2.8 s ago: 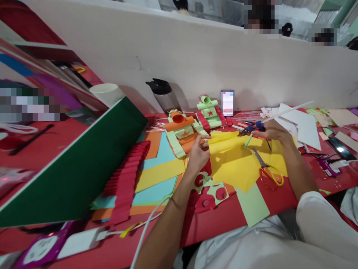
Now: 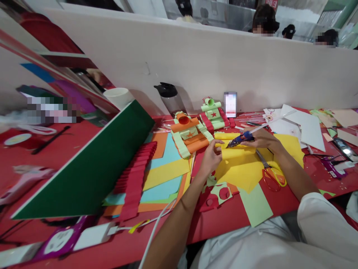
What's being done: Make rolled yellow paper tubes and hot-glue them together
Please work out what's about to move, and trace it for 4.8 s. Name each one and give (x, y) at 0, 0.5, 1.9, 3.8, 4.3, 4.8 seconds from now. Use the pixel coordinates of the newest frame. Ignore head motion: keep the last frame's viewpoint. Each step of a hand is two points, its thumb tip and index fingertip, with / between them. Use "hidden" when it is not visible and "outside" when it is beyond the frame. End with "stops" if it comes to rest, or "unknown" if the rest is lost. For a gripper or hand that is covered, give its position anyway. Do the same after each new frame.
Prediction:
blue hot glue gun: (242, 138) (242, 136) (248, 132) (256, 128) (240, 136) (253, 125)
rolled yellow paper tube: (238, 152) (237, 151) (234, 148) (233, 147) stops
left hand: (229, 155)/(224, 145) (229, 154)/(222, 144) (225, 153)/(218, 143) (224, 153)/(217, 142) unknown
right hand: (239, 143)/(247, 142) (240, 140)/(248, 139) (246, 137)/(250, 137) (252, 133)/(263, 134) (238, 141)/(247, 140) (258, 130)/(258, 138)

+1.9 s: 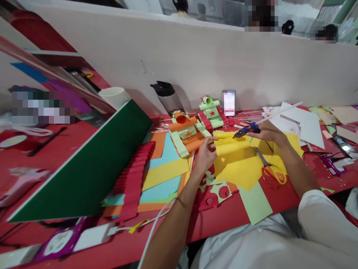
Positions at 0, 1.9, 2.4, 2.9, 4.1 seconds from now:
blue hot glue gun: (247, 130) (255, 126) (239, 134) (252, 123) (253, 117)
rolled yellow paper tube: (233, 146) (232, 146) (232, 145) (231, 144) (225, 138)
right hand: (245, 135)/(249, 135) (251, 131)/(263, 132) (237, 139)/(246, 138) (256, 128)/(257, 136) (254, 123)/(256, 123)

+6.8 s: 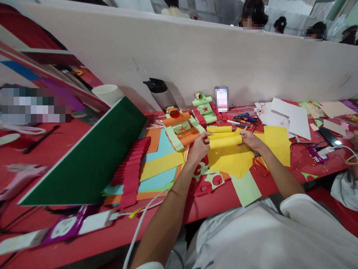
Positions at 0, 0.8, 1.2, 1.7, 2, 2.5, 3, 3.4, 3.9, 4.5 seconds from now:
rolled yellow paper tube: (226, 140) (228, 144) (229, 147) (228, 147) (228, 145) (227, 141) (229, 148) (228, 142) (227, 141) (231, 121)
left hand: (217, 145)/(214, 136) (223, 147)/(222, 139) (226, 151)/(227, 142) (227, 153)/(228, 139) (224, 148)/(226, 140) (219, 142)/(220, 139) (227, 153)/(229, 144) (222, 145)/(223, 141) (212, 142)/(213, 141) (208, 143)/(208, 143)
right hand: (234, 143)/(231, 138) (233, 145)/(227, 138) (233, 146)/(226, 140) (234, 146)/(227, 142) (238, 143)/(232, 140) (239, 136)/(237, 135) (240, 149)/(230, 145) (241, 141)/(235, 140) (241, 138)/(238, 139) (246, 121)/(244, 122)

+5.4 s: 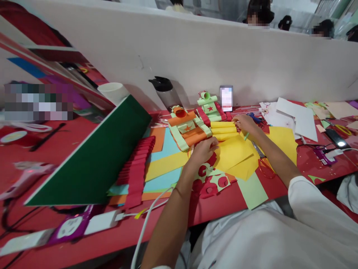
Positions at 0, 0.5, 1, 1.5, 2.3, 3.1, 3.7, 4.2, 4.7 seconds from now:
yellow paper sheet: (234, 153) (231, 131) (238, 140) (232, 140) (235, 142) (238, 139) stops
left hand: (216, 147)/(216, 147) (217, 139)/(212, 137) (226, 149)/(228, 149) (226, 140)/(225, 142) (218, 146)/(226, 141) (222, 140)/(220, 136) (223, 140)/(224, 136) (224, 138)/(226, 139) (224, 137)/(225, 140)
right hand: (236, 123)/(232, 124) (245, 118)/(239, 124) (242, 138)/(242, 136) (246, 141)/(237, 136) (243, 140)/(242, 140) (243, 137)/(248, 137) (244, 137)/(245, 134) (246, 136)/(248, 135) (245, 138)/(249, 134)

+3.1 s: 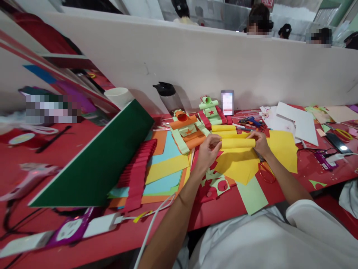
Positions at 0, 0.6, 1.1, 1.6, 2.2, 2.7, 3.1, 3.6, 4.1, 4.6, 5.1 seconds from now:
yellow paper sheet: (238, 143) (237, 143) (240, 142) (239, 142) (239, 142) (238, 143) (238, 143) (238, 144) (237, 145) (231, 144) (232, 146)
left hand: (222, 144)/(220, 140) (223, 144)/(225, 139) (224, 142)/(227, 142) (224, 141)/(226, 144) (224, 141)/(225, 144) (226, 142)/(224, 147) (225, 142)/(223, 149) (226, 145)/(224, 148) (225, 148)/(223, 151) (226, 149)/(225, 146) (227, 151)/(225, 147)

